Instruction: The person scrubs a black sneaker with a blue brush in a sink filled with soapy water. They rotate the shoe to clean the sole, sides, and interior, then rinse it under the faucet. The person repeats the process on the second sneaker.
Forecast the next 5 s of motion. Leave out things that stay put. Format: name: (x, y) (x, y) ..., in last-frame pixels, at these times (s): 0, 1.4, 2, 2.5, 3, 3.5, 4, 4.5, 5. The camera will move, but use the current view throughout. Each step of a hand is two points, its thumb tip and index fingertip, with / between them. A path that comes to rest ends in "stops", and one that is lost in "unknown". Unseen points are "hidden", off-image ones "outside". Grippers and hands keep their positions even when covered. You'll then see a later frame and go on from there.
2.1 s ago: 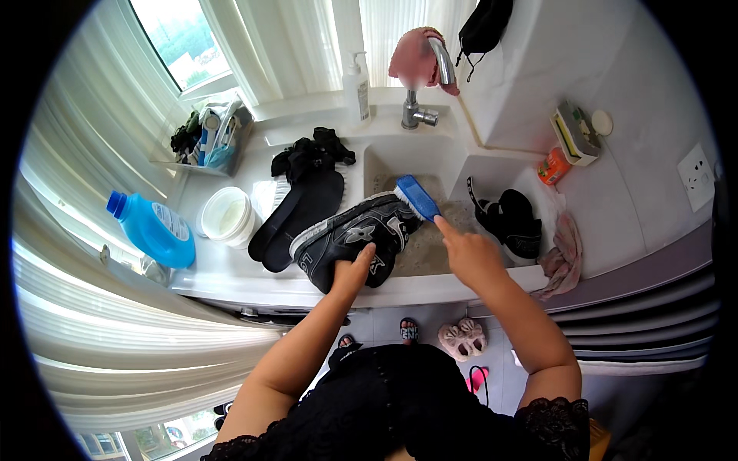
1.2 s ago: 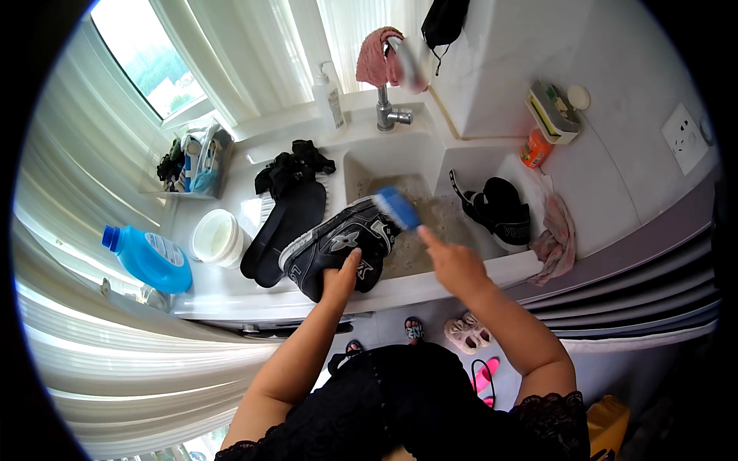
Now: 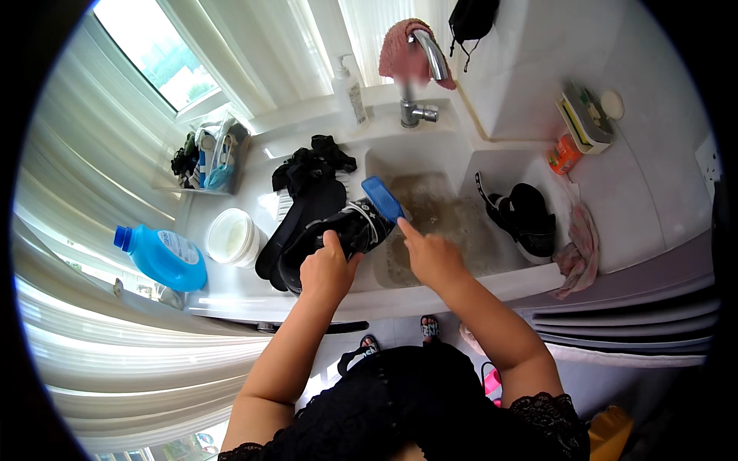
black sneaker with white sole: (334, 236) (336, 240) (338, 235) (338, 235) (350, 249) (353, 224) (363, 222) stops
blue scrub brush: (385, 202) (398, 232) (384, 197) (404, 206) (384, 232) (375, 256) (382, 209) (384, 242) (390, 231)
left hand: (360, 260)/(333, 233) (361, 252)/(339, 252) (364, 248)/(341, 248) (362, 247)/(340, 247) (339, 225)/(327, 221) (347, 223)/(328, 211) (366, 224)/(349, 201) (358, 226)/(344, 205) (362, 225)/(344, 206)
right hand: (412, 251)/(405, 227) (424, 278)/(414, 252) (414, 238)/(406, 217) (419, 247)/(418, 225) (403, 285)/(401, 255) (407, 301)/(403, 270) (405, 266)/(401, 238) (409, 288)/(405, 260) (412, 277)/(410, 249)

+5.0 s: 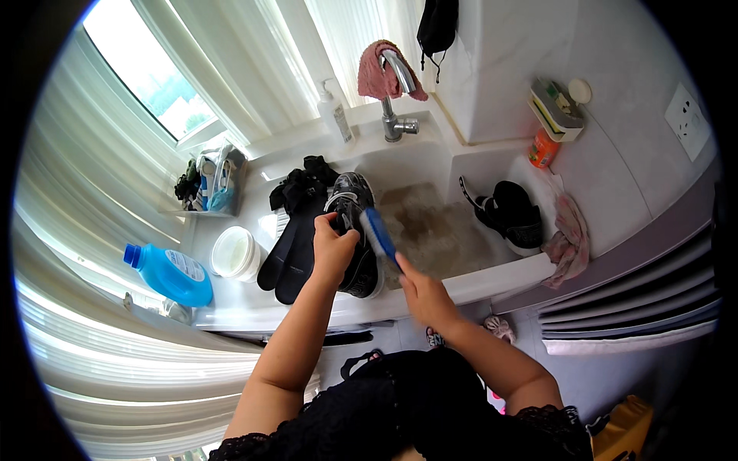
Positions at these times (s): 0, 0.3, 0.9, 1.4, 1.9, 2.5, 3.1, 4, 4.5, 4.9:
black sneaker with white sole: (356, 233) (355, 233) (351, 233) (353, 233) (356, 232) (375, 217) (372, 227) (337, 220) (313, 207) (333, 223)
blue scrub brush: (379, 235) (379, 224) (379, 198) (380, 190) (384, 219) (215, 156) (122, 388) (376, 253) (317, 205) (329, 245)
left hand: (354, 233)/(337, 216) (352, 236)/(332, 219) (343, 237)/(326, 222) (347, 236)/(331, 219) (351, 230)/(334, 214) (405, 212)/(401, 209) (407, 211)/(403, 207) (338, 224)/(322, 221) (287, 225)/(282, 220) (300, 235)/(297, 230)
right hand: (403, 277)/(400, 251) (397, 269)/(395, 244) (401, 227)/(394, 210) (405, 199)/(393, 188) (411, 251)/(403, 229) (290, 213)/(271, 174) (183, 386)/(144, 373) (413, 296)/(409, 264) (371, 276)/(359, 242) (381, 299)/(371, 266)

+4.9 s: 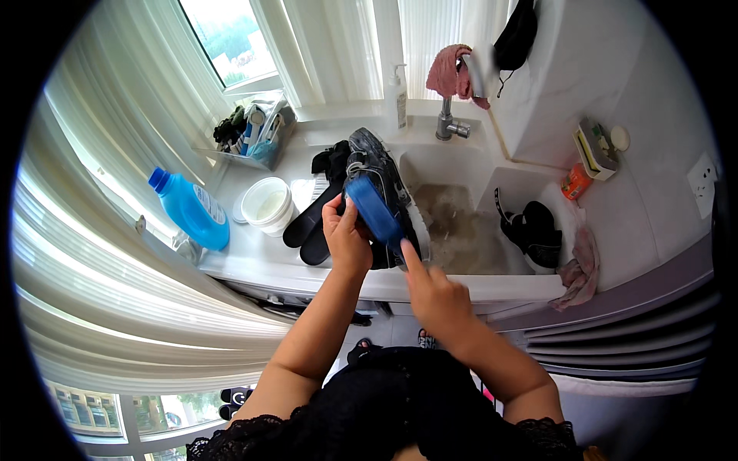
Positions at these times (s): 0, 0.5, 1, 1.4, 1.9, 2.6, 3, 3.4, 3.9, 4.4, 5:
black sneaker with white sole: (384, 194) (372, 196) (359, 192) (363, 194) (379, 196) (462, 195) (455, 194) (451, 202) (449, 190) (429, 186) (444, 176)
blue scrub brush: (377, 212) (415, 258) (439, 256) (416, 228) (434, 246) (475, 190) (472, 193) (478, 203) (474, 176) (487, 182) (493, 160)
left hand: (350, 196)/(345, 191) (349, 194)/(344, 190) (334, 192)/(326, 187) (348, 198)/(337, 191) (366, 200)/(355, 194) (441, 178)/(435, 177) (435, 179)/(433, 179) (431, 175)/(432, 174) (452, 233)/(454, 218) (470, 224)/(463, 221) (481, 200)/(474, 199)
right hand: (413, 276)/(413, 242) (442, 305)/(443, 274) (457, 311)/(460, 280) (439, 287)/(442, 257) (448, 291)/(454, 263) (484, 252)/(490, 225) (490, 242)/(493, 216) (487, 214)/(477, 215) (486, 202)/(476, 208) (507, 241)/(506, 215) (519, 224)/(520, 194)

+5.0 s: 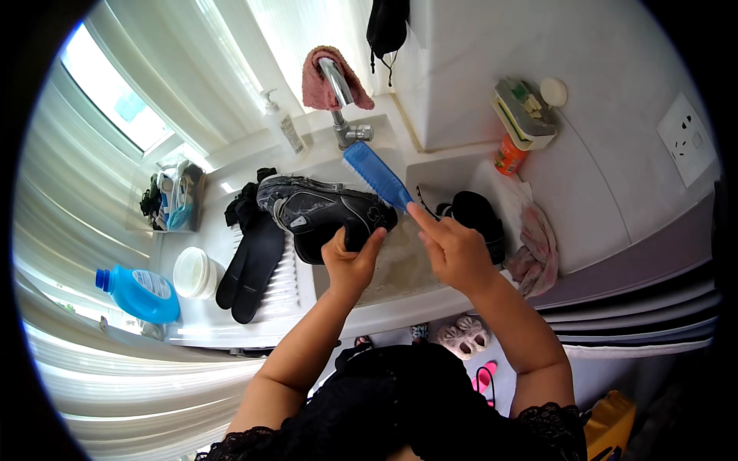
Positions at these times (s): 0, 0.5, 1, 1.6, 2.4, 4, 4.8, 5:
black sneaker with white sole: (326, 214) (337, 206) (361, 216) (351, 223) (205, 304) (341, 205) (363, 216) (342, 209)
blue scrub brush: (379, 177) (397, 189) (361, 209) (366, 208) (216, 215) (368, 199) (406, 193) (409, 246)
left hand: (376, 228)/(369, 228) (367, 208)/(362, 202) (324, 193)/(347, 189) (312, 204)/(341, 193) (162, 332)/(174, 302) (314, 190)/(334, 179) (332, 199)/(346, 195) (310, 194)/(326, 188)
right hand: (430, 242)/(420, 210) (439, 251)/(433, 221) (405, 266)/(392, 235) (409, 277)/(390, 250) (289, 252)/(268, 227) (428, 249)/(414, 217) (437, 252)/(432, 223) (430, 262)/(427, 255)

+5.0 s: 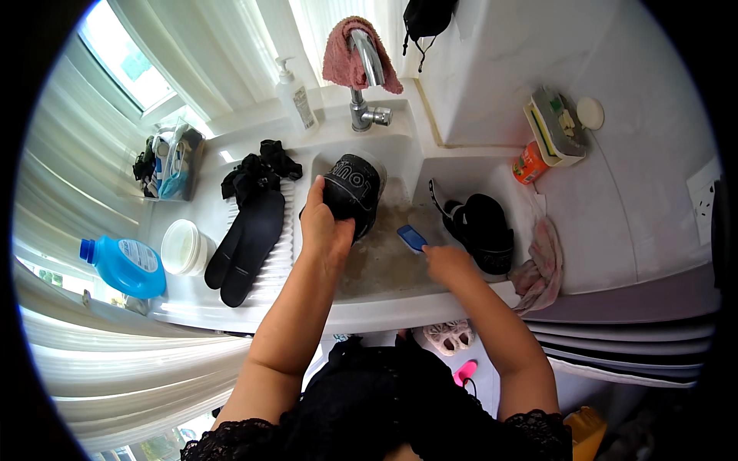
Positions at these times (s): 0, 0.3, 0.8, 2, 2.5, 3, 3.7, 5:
black sneaker with white sole: (351, 196) (349, 198) (368, 199) (354, 205) (346, 217) (347, 218) (334, 196) (310, 187)
blue scrub brush: (413, 240) (424, 228) (375, 221) (357, 221) (347, 187) (385, 219) (386, 229) (351, 232)
left hand: (317, 177)/(336, 172) (311, 182)/(333, 174) (340, 186)/(358, 184) (307, 195)/(323, 182) (298, 206)/(309, 194) (304, 208)/(315, 197) (294, 188)/(305, 176) (337, 236)/(332, 207)
right hand: (433, 259)/(429, 251) (455, 269)/(448, 249) (417, 276)/(406, 246) (395, 285)/(385, 259) (389, 251)/(380, 222) (409, 272)/(408, 249) (407, 281)/(406, 257) (391, 298)/(382, 267)

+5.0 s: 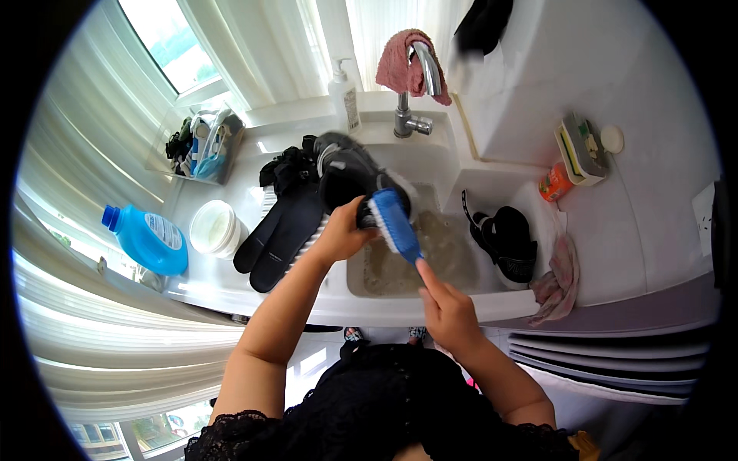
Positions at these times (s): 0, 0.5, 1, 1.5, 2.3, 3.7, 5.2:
black sneaker with white sole: (357, 182) (341, 192) (345, 188) (347, 188) (346, 189) (341, 193) (350, 194)
blue scrub brush: (397, 227) (356, 229) (341, 207) (349, 212) (359, 203) (370, 207) (371, 189)
left hand: (379, 231)/(376, 204) (359, 244)/(356, 233) (360, 242)/(358, 231) (364, 244)/(358, 240) (362, 242)/(359, 234) (357, 243)/(356, 236) (354, 237)/(355, 231)
right hand: (427, 293)/(424, 262) (393, 281)/(383, 256) (381, 263)/(363, 235) (381, 265)/(372, 239) (386, 259)/(380, 229) (393, 256)/(390, 230) (394, 232)/(392, 211)

